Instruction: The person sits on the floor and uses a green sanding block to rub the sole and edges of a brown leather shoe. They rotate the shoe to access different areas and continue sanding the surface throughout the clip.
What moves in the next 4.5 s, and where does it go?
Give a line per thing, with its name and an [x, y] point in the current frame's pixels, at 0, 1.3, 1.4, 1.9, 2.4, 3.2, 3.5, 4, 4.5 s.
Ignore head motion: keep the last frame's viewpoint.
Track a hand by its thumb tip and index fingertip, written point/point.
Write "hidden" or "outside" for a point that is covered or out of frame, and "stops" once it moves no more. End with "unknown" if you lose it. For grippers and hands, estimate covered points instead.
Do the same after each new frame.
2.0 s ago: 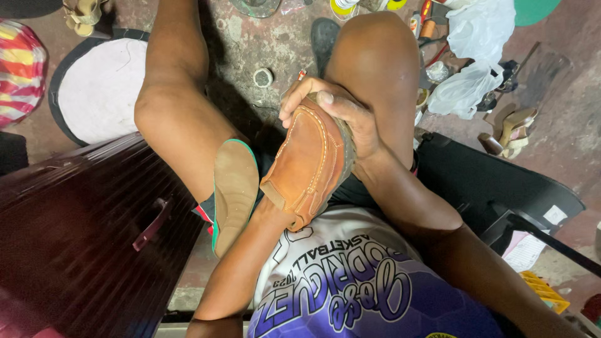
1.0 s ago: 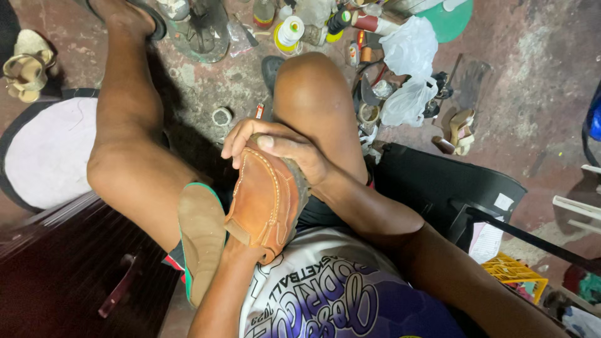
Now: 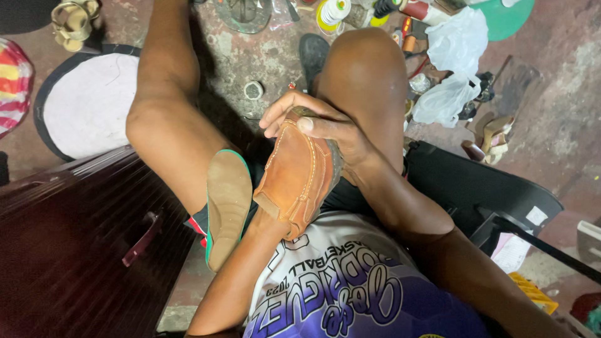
brown leather shoe: [297, 175] [293, 153] [283, 154] [269, 173] [196, 184] [106, 177] [114, 177] [143, 175] [145, 171]
tan insole with green edge: [228, 207] [228, 207] [228, 207] [228, 207] [237, 198] [263, 173] [277, 245] [257, 220] [250, 220]
left hand: [321, 165]/[324, 146] [212, 196]/[226, 184] [181, 170]/[200, 145] [221, 173]/[267, 156] [170, 199]/[220, 172] [94, 212]/[136, 154] [88, 216]/[136, 146] [122, 223]/[152, 136] [132, 209]/[157, 135]
right hand: [304, 125]/[269, 121] [330, 77]/[287, 85] [313, 66]/[265, 86] [259, 89]/[241, 105] [258, 130]/[254, 123] [261, 121]/[254, 117] [244, 231]/[224, 212] [243, 190]/[220, 176] [238, 183]/[212, 171]

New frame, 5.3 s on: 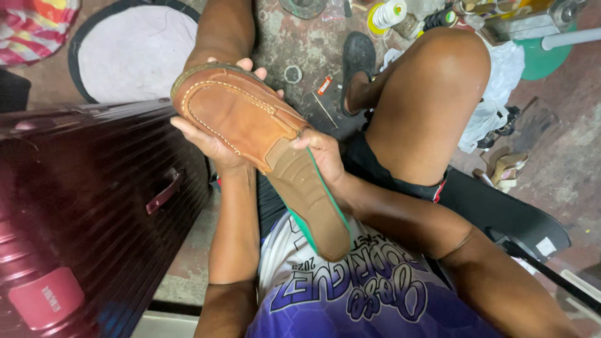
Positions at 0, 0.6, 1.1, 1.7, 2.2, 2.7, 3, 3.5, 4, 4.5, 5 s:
brown leather shoe: [239, 116] [244, 117] [240, 111] [250, 113] [241, 108] [250, 108] [246, 101] [255, 111] [250, 105] [252, 103] [255, 106]
tan insole with green edge: [308, 195] [313, 181] [307, 171] [304, 169] [296, 171] [298, 168] [293, 162] [303, 170] [298, 160] [301, 160] [304, 171]
left hand: [167, 127]/[212, 65] [167, 125]/[210, 65] [165, 116]/[204, 56] [179, 118]/[227, 56] [176, 112]/[222, 53] [182, 110]/[232, 54] [183, 100]/[232, 51] [189, 109]/[246, 58] [181, 108]/[233, 54] [186, 103]/[241, 53] [192, 106]/[252, 59]
right hand: [298, 142]/[273, 137] [299, 156]/[267, 152] [307, 156]/[278, 137] [298, 141]/[272, 131] [279, 128]/[258, 131] [294, 150]/[266, 128] [283, 127]/[260, 127] [300, 156]/[270, 140] [313, 156]/[279, 121] [307, 148]/[278, 125] [305, 144]/[275, 151]

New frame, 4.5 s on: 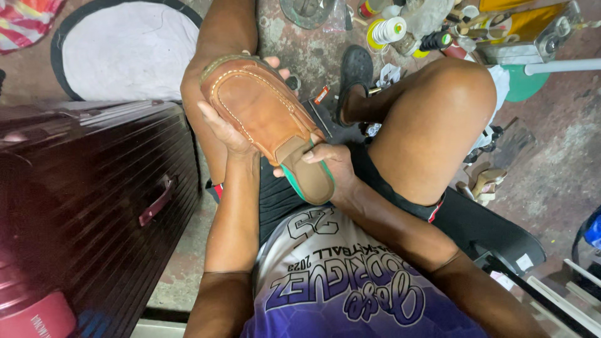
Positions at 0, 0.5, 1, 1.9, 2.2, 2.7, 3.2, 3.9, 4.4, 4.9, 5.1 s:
brown leather shoe: [259, 109] [262, 113] [274, 118] [267, 121] [273, 117] [277, 120] [273, 107] [293, 121] [292, 121] [276, 129] [283, 132]
tan insole with green edge: [306, 172] [309, 183] [323, 184] [311, 191] [321, 189] [316, 179] [313, 167] [299, 177] [295, 175] [302, 176] [315, 176]
left hand: [192, 104]/[252, 57] [198, 108]/[263, 64] [214, 124]/[278, 73] [201, 114]/[261, 62] [209, 108]/[277, 65] [221, 115]/[274, 69] [210, 86]/[269, 58] [257, 85]/[293, 74] [260, 83]/[300, 77] [210, 94]/[273, 69] [215, 105]/[284, 82]
right hand: [312, 159]/[283, 132] [310, 154]/[278, 159] [329, 142]/[290, 150] [318, 154]/[280, 157] [321, 147]/[284, 140] [309, 159]/[294, 144] [332, 199]/[320, 182] [304, 190]/[305, 185] [297, 179]/[298, 179] [359, 155]/[334, 136] [345, 156]/[298, 158]

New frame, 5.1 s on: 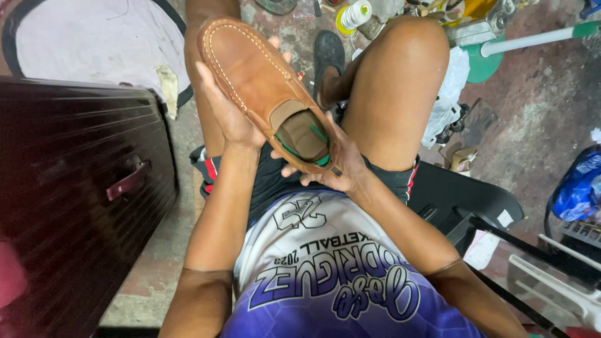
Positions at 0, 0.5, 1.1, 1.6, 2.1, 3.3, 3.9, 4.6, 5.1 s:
brown leather shoe: [267, 94] [267, 109] [279, 107] [280, 98] [281, 101] [287, 104] [287, 87] [271, 95] [277, 98]
left hand: [196, 68]/[263, 43] [291, 159]/[292, 148] [281, 143]/[298, 122] [285, 123]/[289, 121] [299, 134]/[302, 120] [288, 138]/[304, 124] [307, 133]/[313, 112] [262, 137]/[254, 126] [281, 119]/[284, 121]
right hand: [330, 113]/[285, 123] [319, 119]/[290, 145] [314, 119]/[290, 150] [318, 116]/[290, 144] [318, 118]/[290, 132] [319, 117]/[292, 140] [328, 112]/[300, 110] [319, 122]/[292, 118] [317, 120]/[299, 120]

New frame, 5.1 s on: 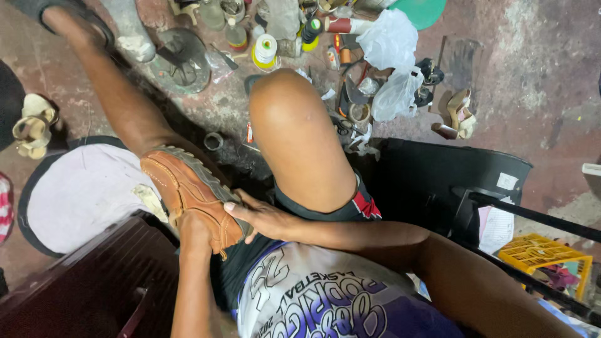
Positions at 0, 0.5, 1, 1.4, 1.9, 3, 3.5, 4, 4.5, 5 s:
brown leather shoe: [195, 195] [229, 230] [207, 248] [234, 228] [235, 222] [250, 221] [234, 234] [232, 230] stops
left hand: [212, 208]/[218, 203] [233, 222]/[241, 213] [183, 216]/[163, 213] [242, 194]/[249, 180] [246, 198]/[252, 183] [258, 191]/[261, 178] [241, 207]/[242, 190] [239, 209]/[240, 192] [238, 231]/[238, 213] [239, 230]/[239, 212]
right hand: [231, 204]/[232, 193] [205, 181]/[181, 175] [192, 212]/[174, 203] [214, 191]/[199, 163] [207, 191]/[198, 181] [219, 176]/[206, 173] [204, 195]/[196, 185] [202, 183]/[192, 178] [207, 186]/[198, 180] [209, 185]/[196, 179]

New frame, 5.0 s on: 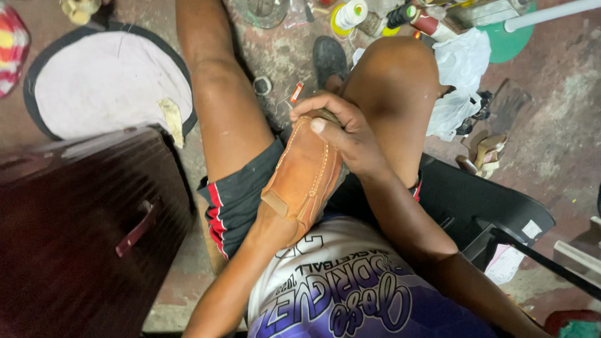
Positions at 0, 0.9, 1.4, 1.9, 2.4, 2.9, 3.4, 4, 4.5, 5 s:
brown leather shoe: [306, 177] [316, 175] [317, 175] [314, 174] [312, 176] [305, 180] [317, 172] [346, 160] [342, 161] [334, 153]
left hand: [314, 180]/[319, 163] [332, 181]/[340, 164] [335, 183]/[343, 165] [333, 184]/[339, 166] [326, 190]/[331, 172] [327, 186]/[331, 166] [341, 171]/[343, 152] [357, 157]/[358, 138] [351, 161]/[353, 151] [339, 143]/[340, 125]
right hand: [315, 124]/[300, 113] [332, 125]/[318, 112] [340, 132]/[323, 119] [333, 131]/[316, 117] [324, 134]/[312, 118] [319, 139]/[299, 125] [341, 134]/[311, 120] [374, 119]/[339, 105] [401, 120]/[355, 105] [406, 109]/[353, 72]

